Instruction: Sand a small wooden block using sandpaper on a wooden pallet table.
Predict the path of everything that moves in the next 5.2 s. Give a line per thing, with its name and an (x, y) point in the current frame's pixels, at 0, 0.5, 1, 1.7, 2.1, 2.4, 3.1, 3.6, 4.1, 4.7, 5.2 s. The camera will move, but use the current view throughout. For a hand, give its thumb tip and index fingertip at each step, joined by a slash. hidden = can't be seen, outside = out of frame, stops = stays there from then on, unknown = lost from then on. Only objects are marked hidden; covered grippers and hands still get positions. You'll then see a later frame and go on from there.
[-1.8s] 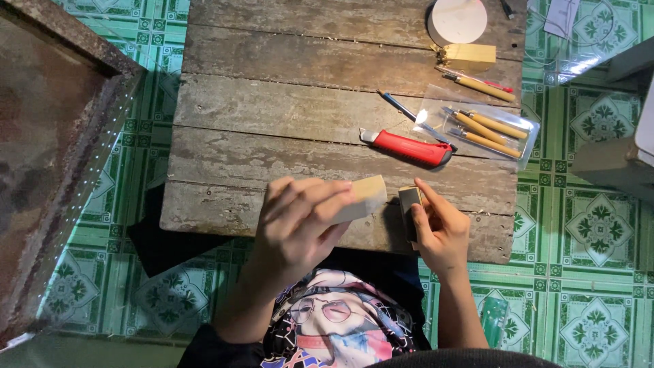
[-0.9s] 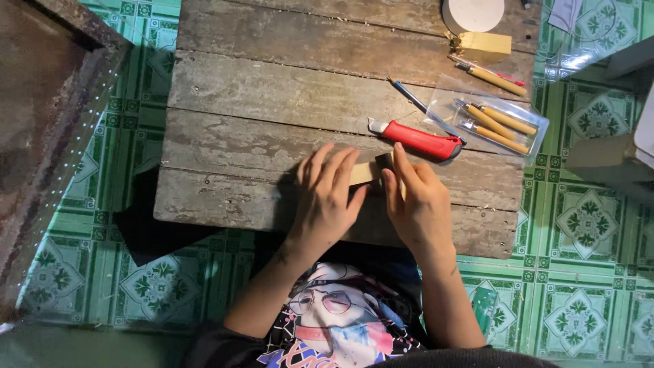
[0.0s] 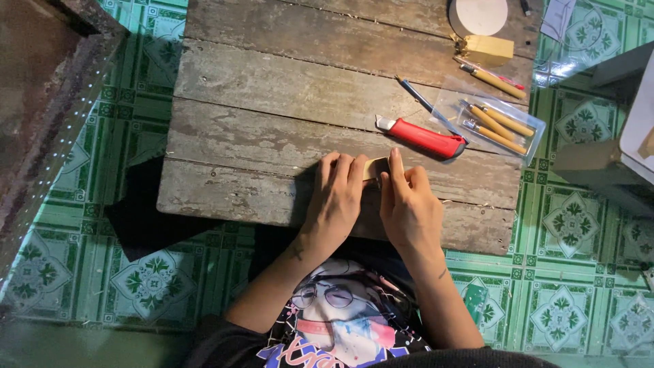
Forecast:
small light wooden block: (352, 172) (355, 171) (357, 173) (356, 171) (356, 174) (357, 174) (358, 173) (357, 175) (358, 174) (362, 174) (367, 167)
dark sandpaper-faced sanding block: (386, 183) (384, 187) (386, 177) (383, 184) (385, 178) (381, 156) (387, 185) (386, 183) (386, 168) (441, 203) (404, 175)
left hand: (365, 176)/(365, 162) (362, 177)/(363, 162) (356, 178)/(362, 162) (355, 176)/(360, 164) (359, 176)/(361, 165) (361, 174)/(361, 162) (361, 177)/(363, 166) (364, 178)/(364, 166) (364, 178)/(364, 168) (370, 178)/(370, 162) (383, 175)/(382, 147)
right hand: (385, 174)/(391, 148) (384, 178)/(389, 152) (382, 168)/(387, 143) (382, 174)/(388, 148) (383, 167)/(389, 140) (381, 149)/(388, 123) (386, 173)/(393, 148) (386, 168)/(393, 145) (385, 159)/(393, 133) (450, 194)/(451, 168) (406, 167)/(412, 142)

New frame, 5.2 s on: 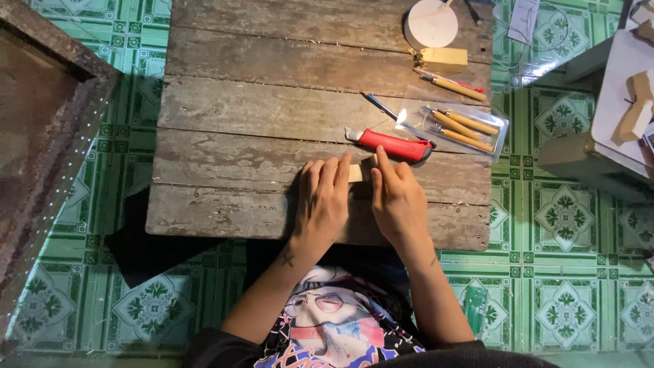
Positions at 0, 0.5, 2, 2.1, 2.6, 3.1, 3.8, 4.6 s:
dark sandpaper-faced sanding block: (374, 180) (369, 193) (360, 162) (360, 185) (362, 185) (363, 183) (364, 180) (362, 163)
left hand: (352, 181)/(348, 155) (350, 182)/(346, 154) (338, 179)/(346, 155) (340, 178)/(347, 155) (344, 179)/(346, 155) (345, 180)/(348, 156) (343, 178)/(347, 158) (337, 183)/(345, 157)
right hand: (375, 173)/(378, 149) (369, 183)/(374, 159) (357, 158)/(365, 136) (359, 174)/(368, 149) (362, 176)/(372, 152) (363, 171)/(372, 149) (365, 168)/(374, 145) (360, 155)/(368, 132)

